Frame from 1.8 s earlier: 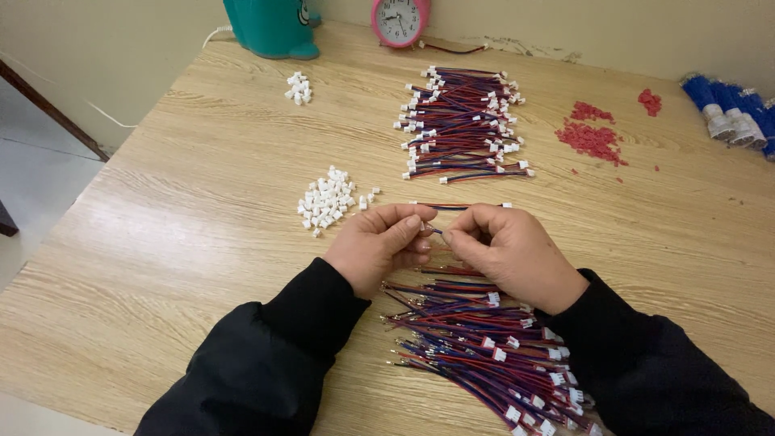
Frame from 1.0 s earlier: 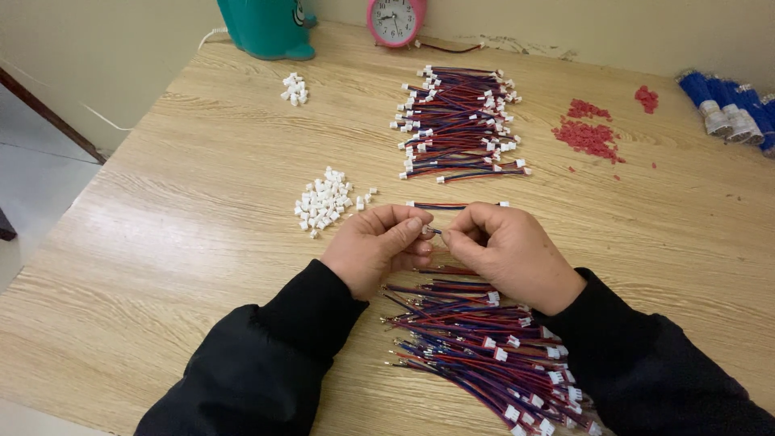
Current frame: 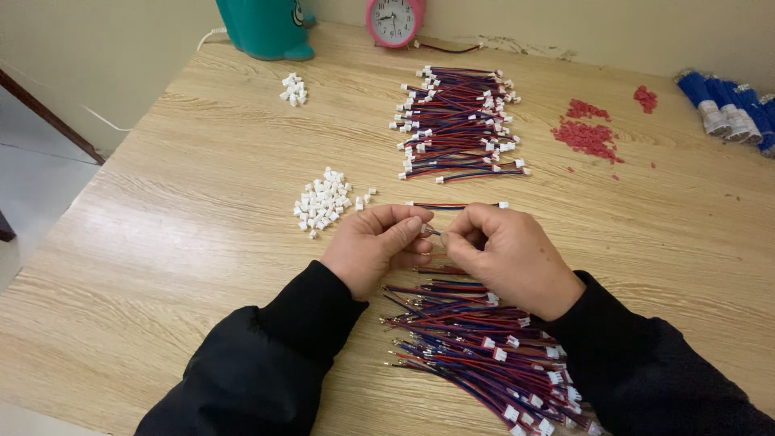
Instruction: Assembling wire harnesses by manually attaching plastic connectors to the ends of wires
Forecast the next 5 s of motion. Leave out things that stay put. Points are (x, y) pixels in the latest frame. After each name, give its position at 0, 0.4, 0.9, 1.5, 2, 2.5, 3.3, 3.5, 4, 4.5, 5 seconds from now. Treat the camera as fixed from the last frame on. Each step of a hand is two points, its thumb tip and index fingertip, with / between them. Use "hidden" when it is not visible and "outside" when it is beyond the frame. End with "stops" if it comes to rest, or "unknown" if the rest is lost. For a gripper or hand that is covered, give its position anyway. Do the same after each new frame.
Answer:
red and blue wire harness: (444, 236) (445, 236) (443, 239) (442, 242) (442, 241) (441, 239) (441, 232) (442, 235) (440, 234) (435, 220) (434, 221)
left hand: (418, 222)/(428, 218) (419, 223)/(429, 219) (422, 226)/(428, 220) (427, 231)/(431, 218) (429, 230)/(432, 225) (429, 227)/(432, 222) (423, 227)/(432, 221) (428, 229)/(433, 224) (432, 231)/(436, 228) (413, 211)/(415, 207) (415, 214)/(416, 202)
right hand: (447, 237)/(451, 246) (447, 237)/(449, 247) (446, 243)/(449, 249) (450, 243)/(448, 248) (445, 243)/(446, 248) (446, 242)/(448, 248) (450, 235)/(446, 239) (448, 239)/(447, 243) (444, 235)/(444, 239) (434, 234)/(428, 228) (438, 229)/(432, 227)

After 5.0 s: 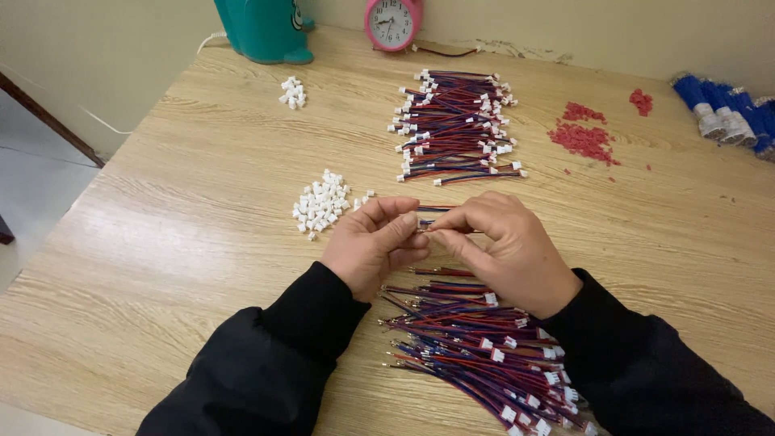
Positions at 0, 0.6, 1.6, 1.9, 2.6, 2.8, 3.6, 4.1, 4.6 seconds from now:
red and blue wire harness: (432, 224) (437, 225) (433, 229) (431, 230) (447, 196) (447, 196) (447, 196) (447, 196) (424, 168)
red and blue wire harness: (441, 208) (441, 208) (441, 208) (441, 208) (441, 208) (441, 208) (441, 208) (441, 208) (431, 180)
red and blue wire harness: hidden hidden hidden hidden (469, 270) (471, 259) (459, 275) (494, 245) (498, 223)
small white plastic connector: (418, 223) (420, 224) (422, 228) (425, 229) (384, 169) stops
left hand: (413, 217)/(414, 205) (414, 219)/(417, 207) (417, 223)/(418, 211) (420, 223)/(421, 212) (429, 247)/(436, 227) (439, 254)/(446, 236) (414, 249)/(416, 234) (398, 238)/(393, 223) (433, 215)/(424, 201)
right hand: (436, 232)/(430, 230) (442, 232)/(445, 234) (436, 232)/(441, 236) (433, 230)/(443, 237) (519, 279)/(521, 267) (516, 269)/(525, 265) (503, 283)/(501, 273) (542, 253)/(532, 240) (552, 238)/(541, 219)

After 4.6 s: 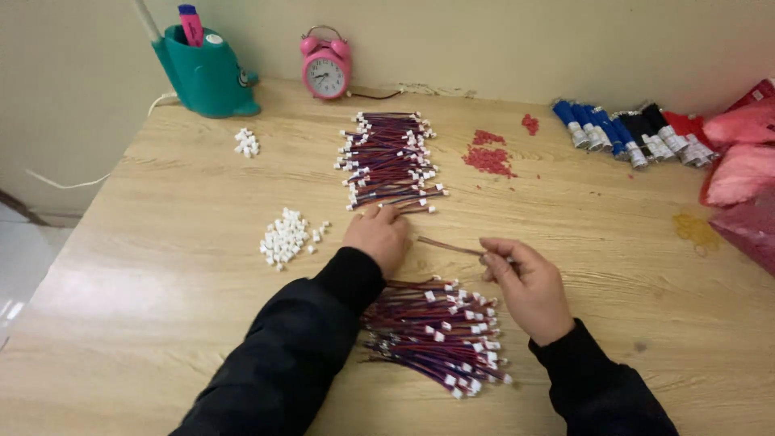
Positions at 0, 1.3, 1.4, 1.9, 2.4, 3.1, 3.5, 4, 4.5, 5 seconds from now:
red and blue wire harness: (452, 247) (460, 262) (454, 257) (413, 258) (415, 248) (419, 249) (421, 251) (421, 252) (423, 244) (417, 251)
small white plastic connector: hidden hidden hidden hidden hidden hidden hidden hidden (390, 233) (400, 247)
left hand: (407, 239)/(400, 228) (428, 267)/(432, 270) (413, 265)/(415, 268) (404, 255)/(407, 255) (400, 251)/(401, 252) (341, 215)/(340, 202) (356, 217)/(355, 217) (355, 225)/(354, 223) (385, 228)/(396, 226) (391, 241)/(403, 239)
right hand: (491, 258)/(483, 244) (489, 251)/(489, 236) (494, 249)/(493, 235) (415, 256)/(415, 261) (417, 245)/(413, 248) (423, 246)/(419, 247) (423, 249)/(418, 249) (423, 251)/(419, 251) (423, 242)/(419, 242) (417, 252)/(419, 253)

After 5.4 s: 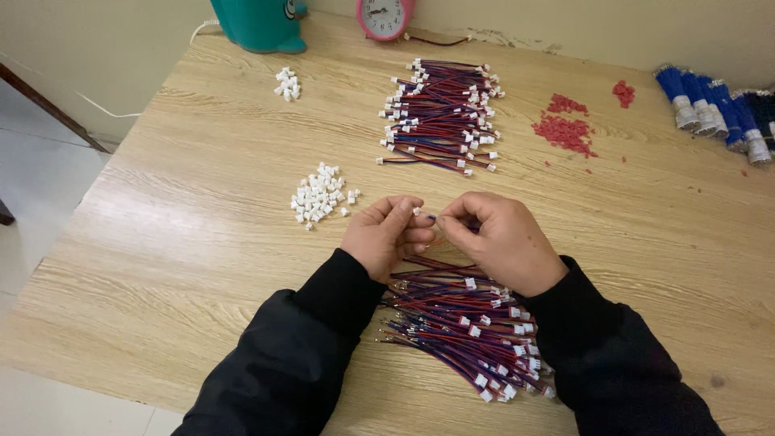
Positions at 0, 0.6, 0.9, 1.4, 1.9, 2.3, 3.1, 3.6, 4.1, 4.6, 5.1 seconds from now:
red and blue wire harness: (440, 222) (442, 217) (442, 217) (438, 223) (431, 216) (431, 212) (436, 211) (437, 211) (435, 211) (451, 197) (451, 183)
small white plastic connector: (417, 211) (422, 213) (423, 214) (426, 220) (416, 210) (415, 209) (419, 211) (419, 211) (419, 211) (417, 193) (413, 197)
left hand: (407, 203)/(419, 203) (414, 205)/(424, 203) (415, 206)/(424, 205) (421, 209)/(427, 209) (410, 202)/(419, 203) (408, 200)/(417, 200) (410, 204)/(420, 203) (410, 204)/(421, 205) (412, 202)/(421, 203) (422, 186)/(423, 188) (447, 238)/(451, 224)
right hand: (442, 222)/(444, 222) (443, 221)/(446, 222) (444, 219)/(447, 221) (442, 221)/(446, 225) (432, 221)/(428, 217) (431, 220)/(430, 222) (435, 213)/(441, 215) (438, 209)/(444, 216) (434, 209)/(443, 216) (454, 206)/(450, 190) (477, 266)/(480, 255)

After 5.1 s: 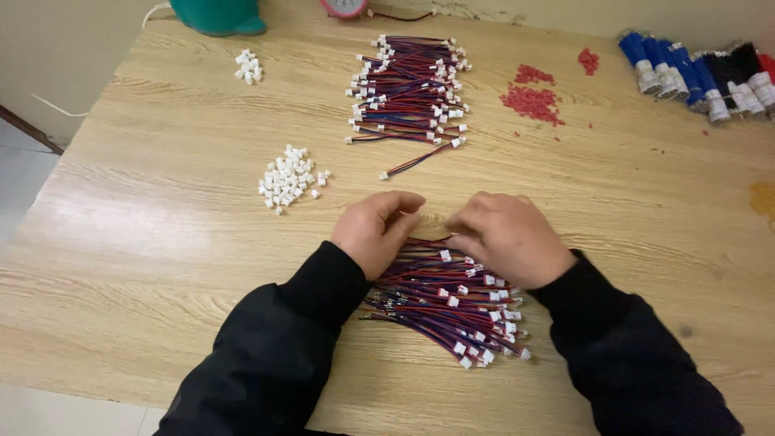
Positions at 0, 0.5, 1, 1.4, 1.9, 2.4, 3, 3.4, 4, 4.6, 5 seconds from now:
red and blue wire harness: (426, 241) (440, 225) (435, 205) (412, 205) (415, 196) (416, 196) (410, 193) stops
left hand: (418, 215)/(423, 201) (438, 230)/(444, 226) (389, 211)/(391, 212) (397, 205)/(399, 204) (393, 201)/(391, 198) (396, 198)/(396, 193) (323, 174)/(315, 161) (331, 173)/(327, 170) (382, 196)/(386, 190) (392, 204)/(393, 199) (394, 203)/(393, 198)
right hand: (450, 241)/(453, 230) (437, 232)/(440, 224) (479, 207)/(484, 201) (413, 206)/(415, 207) (419, 194)/(421, 198) (420, 193)/(412, 188) (413, 192)/(411, 194) (412, 197)/(410, 198) (411, 203)/(410, 205) (413, 199)/(410, 201) (412, 198)/(411, 198)

